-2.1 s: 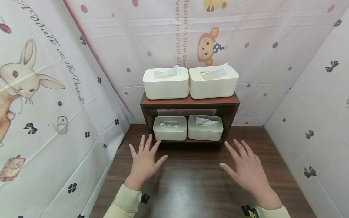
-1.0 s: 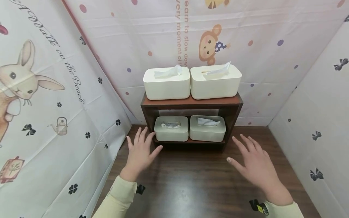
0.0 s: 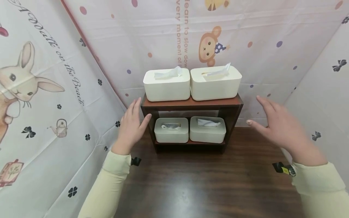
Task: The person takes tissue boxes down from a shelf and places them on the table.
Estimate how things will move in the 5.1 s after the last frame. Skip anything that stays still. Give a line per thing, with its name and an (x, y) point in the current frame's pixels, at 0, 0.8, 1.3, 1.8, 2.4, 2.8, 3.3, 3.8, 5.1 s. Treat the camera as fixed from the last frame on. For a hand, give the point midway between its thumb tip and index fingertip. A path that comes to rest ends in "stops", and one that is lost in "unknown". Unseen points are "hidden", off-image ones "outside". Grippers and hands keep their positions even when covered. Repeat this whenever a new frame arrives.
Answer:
cream tissue box: (215, 83) (215, 83) (215, 83) (214, 83) (215, 84) (215, 84) (216, 84) (219, 84) (236, 85)
left hand: (146, 106) (150, 103) stops
right hand: (255, 109) (247, 76) (233, 69) (223, 76) (224, 77) (225, 79) (226, 80) (229, 81) (249, 81)

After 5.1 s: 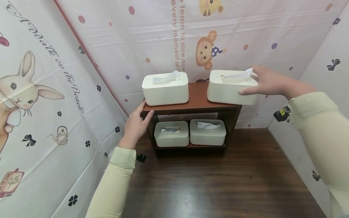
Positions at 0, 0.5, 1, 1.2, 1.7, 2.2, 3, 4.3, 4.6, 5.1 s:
cream tissue box: (233, 87) (239, 87) (247, 87) (251, 87) (260, 88) (266, 88) (271, 90) (270, 104) (269, 106) (268, 111)
right hand: (246, 83) (253, 83) (262, 84) (266, 84) (275, 85) (281, 87) (290, 90) (286, 105) (283, 109) (282, 115)

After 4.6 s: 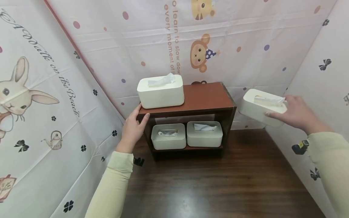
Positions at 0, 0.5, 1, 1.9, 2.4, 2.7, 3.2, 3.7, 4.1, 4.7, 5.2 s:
cream tissue box: (263, 107) (264, 112) (263, 118) (260, 128) (256, 133) (255, 136) (255, 139) (256, 142) stops
right hand: (277, 109) (276, 115) (273, 121) (269, 132) (268, 138) (266, 140) (266, 143) (265, 145) stops

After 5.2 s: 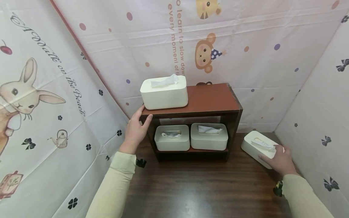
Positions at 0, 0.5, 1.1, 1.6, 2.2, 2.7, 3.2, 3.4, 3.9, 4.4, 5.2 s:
right hand: (273, 152) (271, 146) (267, 110) (257, 84) (226, 88) (222, 92) stops

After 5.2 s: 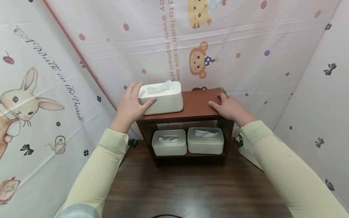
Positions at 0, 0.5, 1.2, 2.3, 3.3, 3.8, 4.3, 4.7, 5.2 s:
cream tissue box: (160, 98) (161, 98) (161, 98) (161, 99) (147, 107) (129, 120) (110, 141) (106, 155) (116, 165)
left hand: (149, 89) (152, 87) (153, 90) (153, 92) (137, 100) (115, 117) (95, 140) (92, 157) (106, 169)

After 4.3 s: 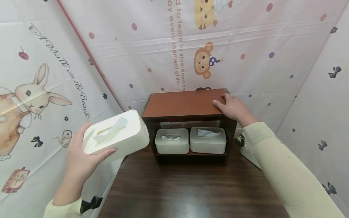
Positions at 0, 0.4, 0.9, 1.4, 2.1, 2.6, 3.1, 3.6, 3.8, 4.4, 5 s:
cream tissue box: (117, 136) (112, 150) (121, 161) (128, 168) (131, 172) (134, 172) stops
left hand: (102, 135) (99, 152) (111, 165) (120, 173) (126, 175) (128, 175) (130, 174) (130, 174) (130, 174) (125, 156) (135, 128)

